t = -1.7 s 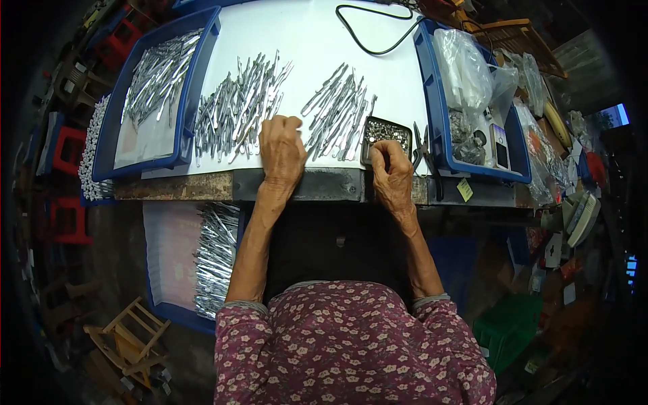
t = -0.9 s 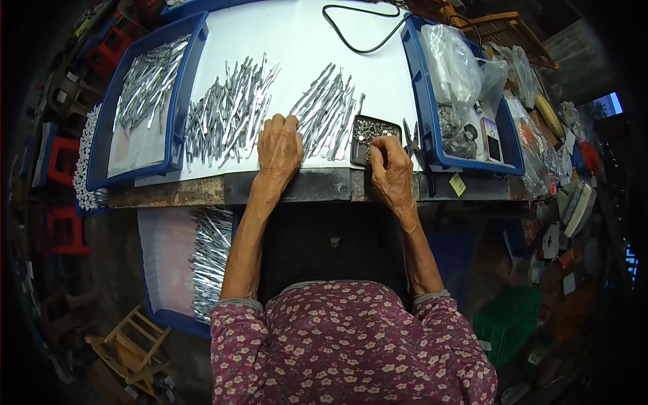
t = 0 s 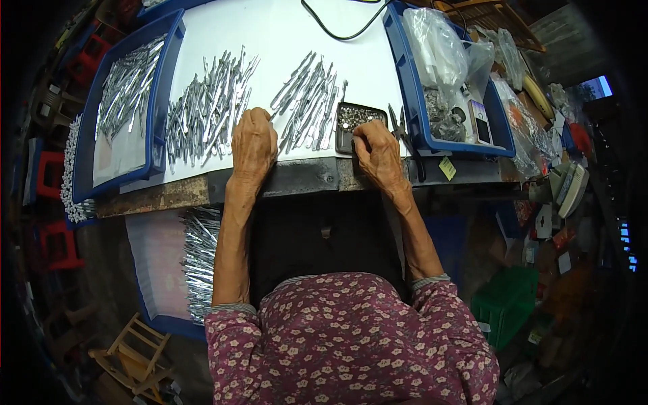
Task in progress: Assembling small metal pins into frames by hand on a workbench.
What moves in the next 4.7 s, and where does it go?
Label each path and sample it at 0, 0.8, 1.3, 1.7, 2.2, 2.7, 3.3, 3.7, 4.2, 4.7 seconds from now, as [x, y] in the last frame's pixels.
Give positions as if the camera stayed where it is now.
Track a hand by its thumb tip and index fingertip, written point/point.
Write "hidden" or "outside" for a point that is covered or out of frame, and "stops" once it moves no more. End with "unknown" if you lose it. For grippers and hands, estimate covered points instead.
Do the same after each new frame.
flat silver metal strip: hidden [285, 120] [294, 131] [305, 136] [315, 139] [324, 137] [333, 129] [333, 131] [334, 132] [337, 137]
small metal pin: hidden hidden hidden hidden [351, 122] [341, 126] [339, 132] [337, 136] stops
left hand: [261, 125]/[260, 123] [268, 139]/[274, 129] [281, 148]/[288, 139] [295, 150]/[299, 140] [317, 146]/[319, 139] [322, 141]/[324, 137] [336, 134]/[333, 127] [334, 135]/[332, 128] [333, 137]/[332, 132] [333, 138]/[335, 134]
right hand: [357, 137]/[359, 134] [352, 140]/[354, 137] [347, 137]/[351, 134] [344, 137]/[348, 131] [354, 124]/[356, 126] [349, 128]/[346, 128] [344, 138]/[343, 136] [344, 141]/[344, 139] stops

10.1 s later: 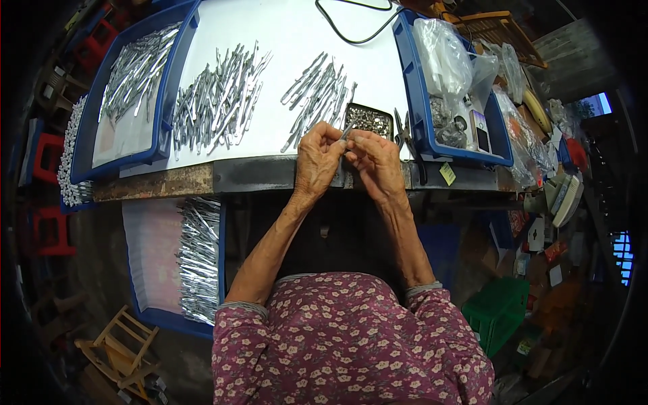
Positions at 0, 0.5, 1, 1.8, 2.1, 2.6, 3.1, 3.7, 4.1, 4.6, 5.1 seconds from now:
flat silver metal strip: [345, 135] [348, 136] [350, 137] [343, 139] [336, 139] [337, 137] [335, 138] [332, 137] [334, 136] [339, 135] [343, 133]
left hand: [344, 142]/[342, 142] [345, 145]/[342, 142] [349, 145]/[347, 145] [341, 141]/[342, 141] [336, 143]/[334, 140] [331, 147]/[333, 142] [331, 147]/[331, 144] [331, 143]/[330, 139] [332, 141]/[332, 136] stops
right hand: [361, 138]/[350, 135] [356, 137]/[348, 137] [353, 139]/[348, 141] [355, 136]/[349, 141] [365, 134]/[362, 133] [357, 134]/[359, 131] [356, 133]/[360, 131] [358, 134]/[363, 133] [345, 140]/[347, 133] [344, 138]/[349, 129] [349, 137]/[355, 126]

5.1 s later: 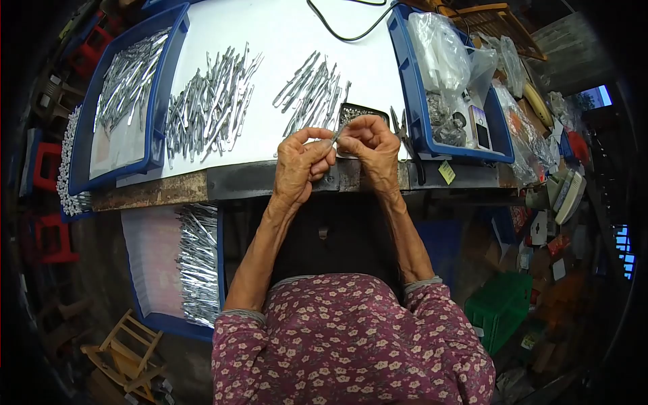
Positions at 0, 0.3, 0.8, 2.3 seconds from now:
right hand: [343, 139]/[350, 127] [344, 135]/[350, 121] [347, 130]/[350, 119] [343, 124]/[339, 135]

